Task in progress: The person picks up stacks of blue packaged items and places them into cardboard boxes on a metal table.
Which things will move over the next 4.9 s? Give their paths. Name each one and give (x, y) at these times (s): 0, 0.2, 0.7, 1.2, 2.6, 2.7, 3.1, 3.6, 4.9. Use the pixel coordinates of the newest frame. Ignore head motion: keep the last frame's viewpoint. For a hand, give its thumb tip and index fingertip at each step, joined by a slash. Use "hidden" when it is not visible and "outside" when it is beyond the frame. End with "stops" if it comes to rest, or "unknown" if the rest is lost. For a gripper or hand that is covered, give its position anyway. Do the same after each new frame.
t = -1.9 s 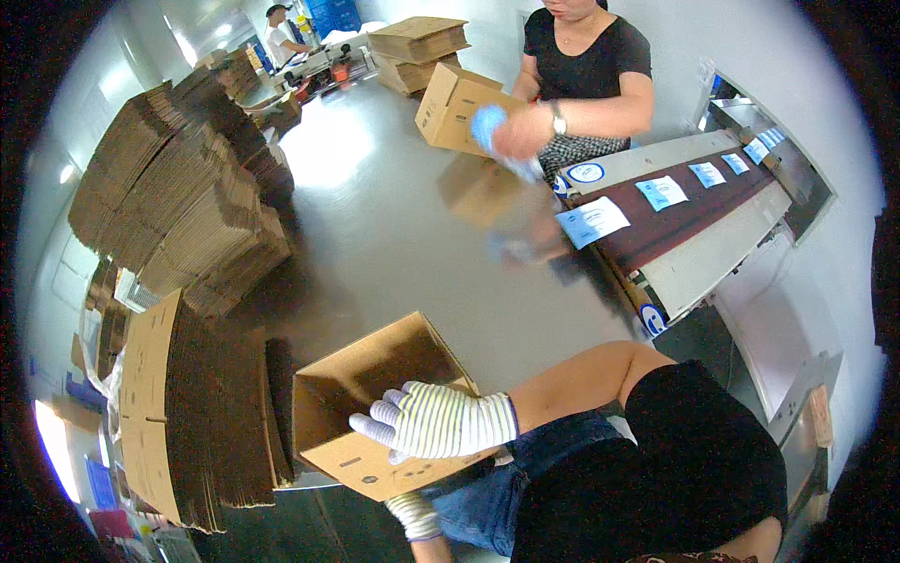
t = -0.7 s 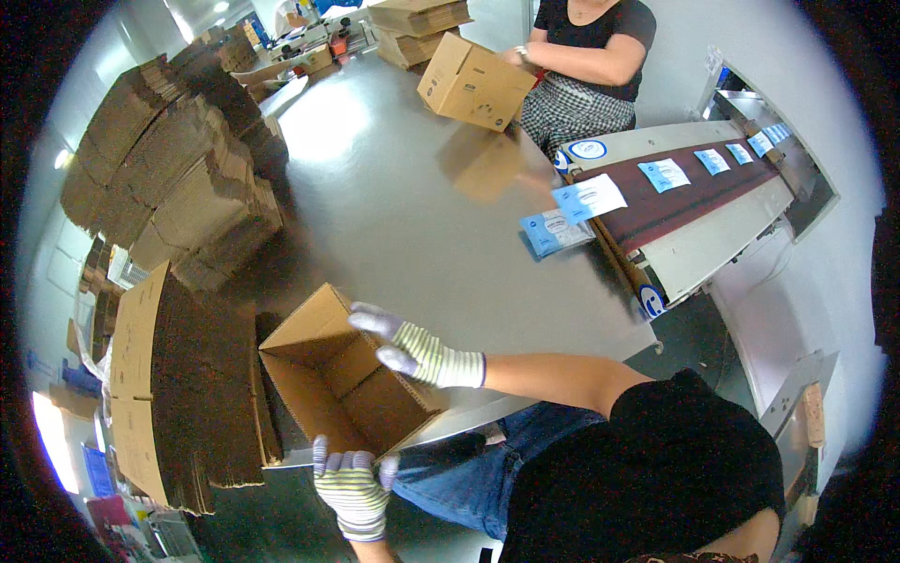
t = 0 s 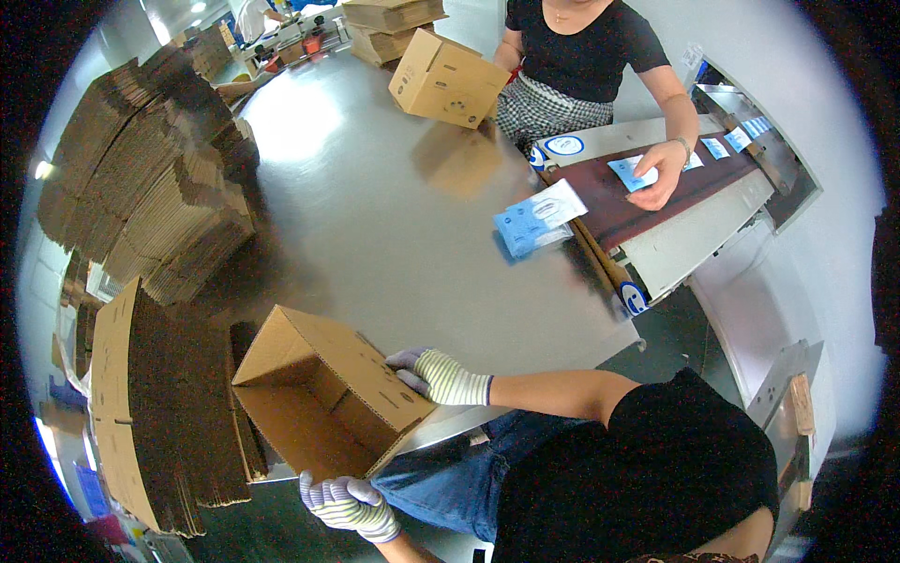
brown cardboard box: (326, 394) (327, 396) (325, 398) (324, 397) (328, 398) (327, 401) (328, 400) (330, 401) (357, 385)
stack of blue and white packets: hidden hidden hidden hidden (541, 224) (541, 224) (541, 224) (541, 224) (362, 429)
left hand: (342, 481)/(352, 488) (342, 481)/(352, 490) (344, 480)/(352, 488) (342, 478)/(354, 489) (341, 479)/(349, 487) (339, 480)/(350, 490) (339, 483)/(345, 485) (337, 480)/(346, 487) (457, 462)/(438, 471)
right hand: (401, 375)/(390, 364) (401, 375)/(390, 364) (402, 375)/(391, 366) (401, 375)/(394, 365) (406, 373)/(397, 363) (416, 366)/(406, 354) (486, 233)/(489, 222) (541, 195)/(532, 182) (394, 405)/(351, 403)

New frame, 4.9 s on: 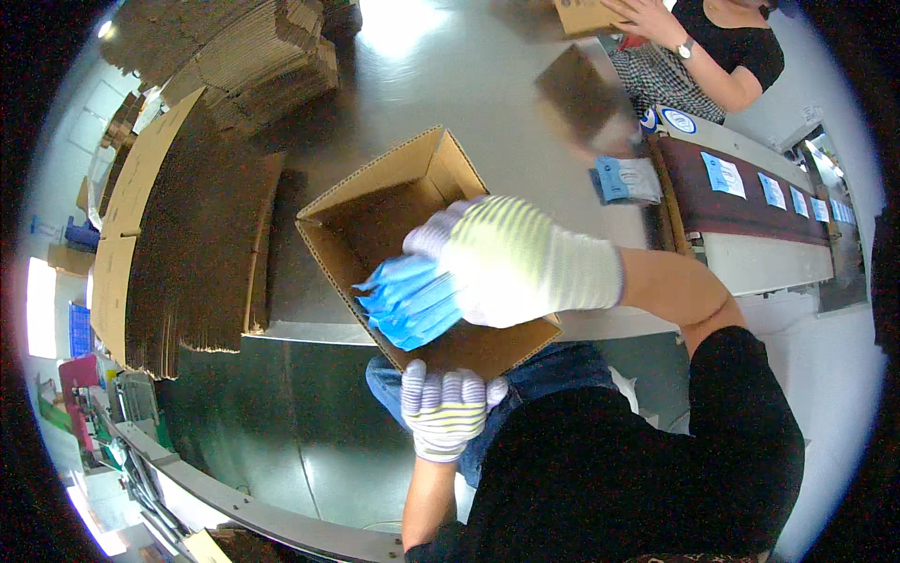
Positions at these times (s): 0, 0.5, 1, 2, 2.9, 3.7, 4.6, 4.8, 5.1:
brown cardboard box: (415, 253) (386, 258) (411, 247) (414, 254) (426, 262) (418, 248) (424, 245) (417, 247) (415, 245)
stack of blue and white packets: (418, 298) (443, 312) stops
stack of blue and white packets: (627, 180) (627, 180) (627, 180) (620, 196) (385, 285) (415, 271) stops
stack of blue and white packets: hidden hidden hidden hidden (653, 166) (653, 166) (653, 166) (647, 172) (626, 201)
left hand: (491, 376)/(465, 379) (451, 373)/(438, 377) (425, 361)/(414, 356) (427, 366)/(417, 367) (506, 396)/(482, 391) (450, 379)/(439, 377) (443, 377)/(433, 375) (450, 368)/(439, 371) (450, 366)/(442, 370)
right hand: (457, 286)/(410, 267) (461, 327)/(439, 284) (571, 221)/(573, 203) (610, 201)/(616, 189) (416, 278)/(350, 228) (615, 205)/(613, 177) (648, 155)/(645, 141) (631, 185)/(622, 164) (606, 233)/(605, 201)

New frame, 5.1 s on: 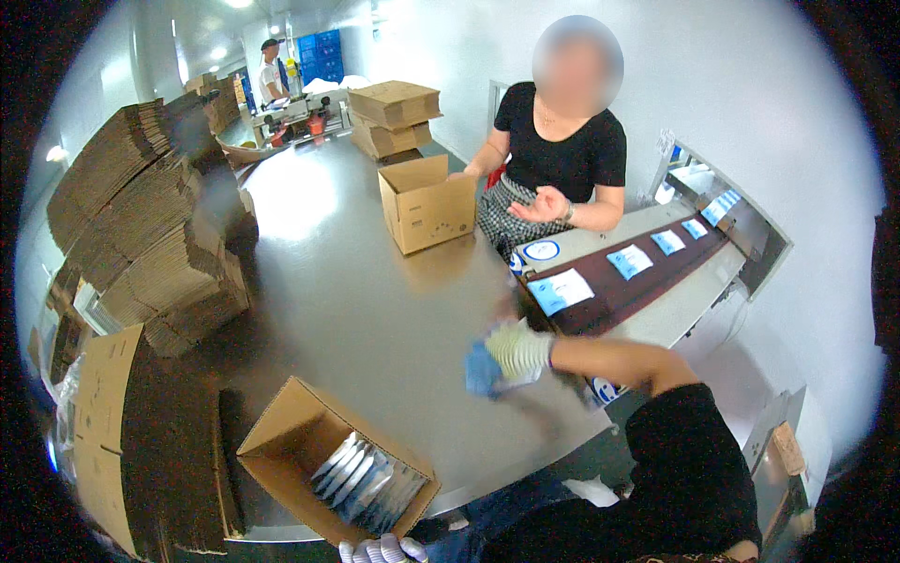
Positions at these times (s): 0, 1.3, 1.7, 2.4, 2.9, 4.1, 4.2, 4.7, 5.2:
brown cardboard box: (335, 462) (277, 520) (282, 488) (232, 99) stops
brown cardboard box: (104, 441) (104, 441) (104, 441) (104, 441) (98, 436) (408, 438) (407, 440) (343, 469) (354, 460)
stack of blue and white packets: (494, 366) (308, 460) (322, 444) hidden hidden hidden hidden hidden hidden
left hand: (394, 535)/(390, 539) (404, 525)/(395, 530) (394, 532)/(380, 533) outside/(264, 559) (135, 542)/(138, 536) outside/(318, 559) outside/(312, 558) (315, 560)/(308, 548) (335, 488)/(328, 469)
right hand: (501, 385)/(493, 358) (310, 438)/(286, 427) (428, 546)/(410, 516) (330, 435)/(306, 403) (364, 460)/(354, 438) (439, 322)/(423, 313) (425, 334)/(416, 325) (348, 433)/(335, 372) (343, 414)/(330, 367)

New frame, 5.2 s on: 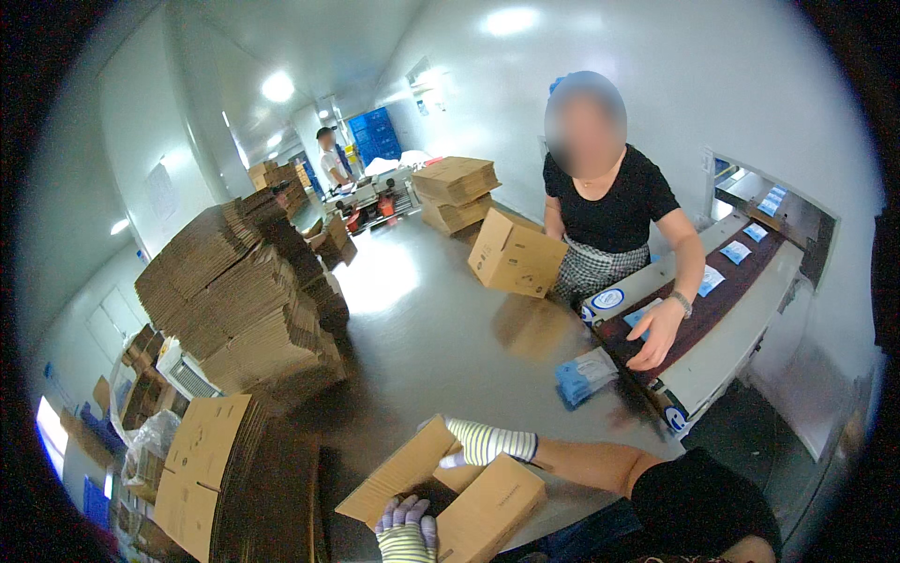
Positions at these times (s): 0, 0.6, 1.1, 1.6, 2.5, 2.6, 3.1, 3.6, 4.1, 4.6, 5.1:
brown cardboard box: (447, 500) (442, 510) (411, 488) (427, 509) (398, 508) (398, 509) (395, 512) (396, 509) (385, 503) (412, 495) (407, 490)
left hand: (429, 519)/(424, 504) (459, 528)/(444, 501) (386, 555)/(371, 540) outside outside/(443, 560) outside/(443, 560) outside/(439, 560) (479, 550)/(460, 543) (413, 558)/(403, 559) (446, 545)/outside (440, 553)/(432, 554)
right hand: (439, 461)/(426, 422) (445, 459)/(436, 442) (448, 486)/(441, 423) (460, 557)/(434, 527) outside outside outside (462, 554)/(468, 530) (449, 544)/(459, 520) (474, 507)/(473, 505) (468, 502)/(463, 498)

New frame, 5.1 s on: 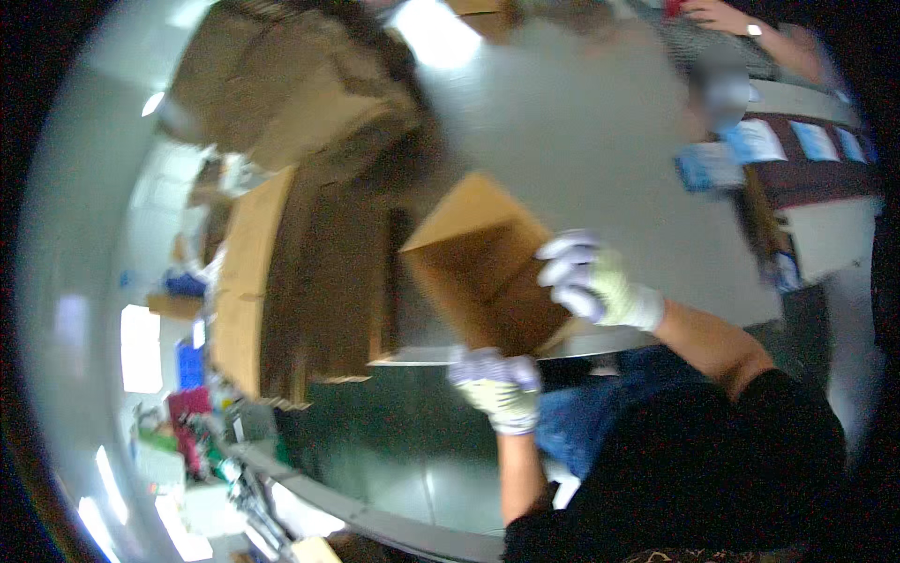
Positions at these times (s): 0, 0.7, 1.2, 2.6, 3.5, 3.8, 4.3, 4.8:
brown cardboard box: (485, 270) (492, 283) (495, 286) (515, 279) (521, 279) (516, 275) (512, 273) (507, 272)
stack of blue and white packets: (709, 166) (709, 166) (709, 166) (574, 353) (557, 307) stops
stack of blue and white packets: hidden hidden hidden (693, 167) (693, 167) (693, 167) (693, 167) (674, 244)
left hand: (515, 360)/(506, 362) (482, 375)/(473, 367) (486, 377)/(479, 372) (531, 393)/(549, 360) (560, 382)/(550, 385) (549, 378)/(537, 380) (538, 371)/(532, 377) (539, 366)/(535, 373)
right hand: (561, 295)/(557, 289) (658, 176)/(660, 164) (704, 136)/(690, 115) (599, 345)/(566, 346) (628, 307)/(616, 279) (680, 176)/(676, 158) (699, 142)/(688, 128) (690, 265)/(686, 227)

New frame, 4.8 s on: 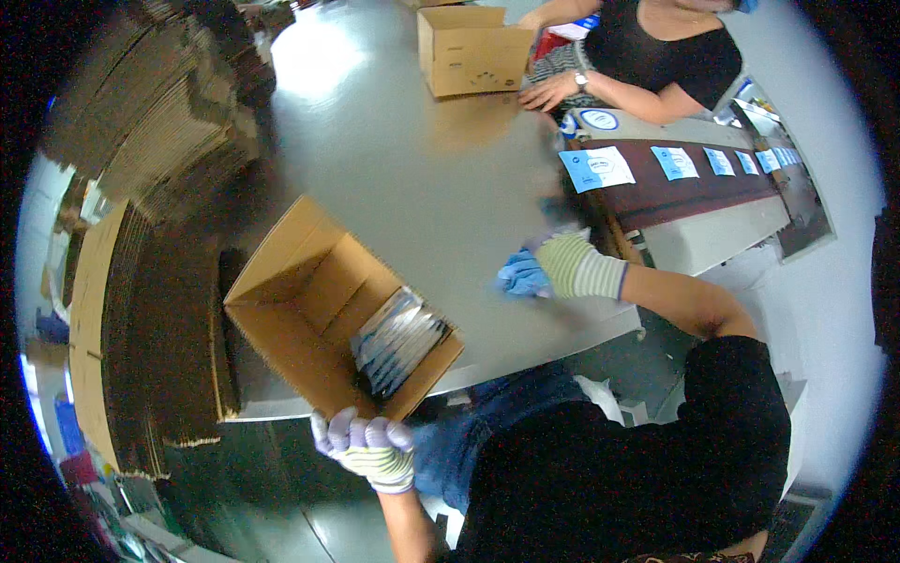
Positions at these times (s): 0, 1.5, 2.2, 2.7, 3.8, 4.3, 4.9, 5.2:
brown cardboard box: (339, 312) (367, 316) (368, 309) (344, 320) (324, 335) (314, 357) (371, 145) outside
stack of blue and white packets: (530, 272) (359, 318) (359, 318) (359, 318) (359, 318) (359, 318) hidden hidden
stack of blue and white packets: hidden (555, 193) (555, 193) (545, 196) (507, 338) (305, 316) hidden hidden
left hand: (388, 418)/(384, 426) (398, 427)/(391, 432) (390, 424)/(384, 425) (395, 416)/(392, 424) (422, 433)/(408, 443) (427, 433)/(414, 442) (382, 430)/(351, 419) (341, 458)/(324, 451)
right hand: (547, 291)/(542, 252) (559, 210)/(556, 189) (587, 159)/(583, 150) (568, 194)/(559, 181) (511, 325)/(512, 337) (366, 329)/(317, 288) (373, 184)/(359, 155) (352, 268)/(331, 228)

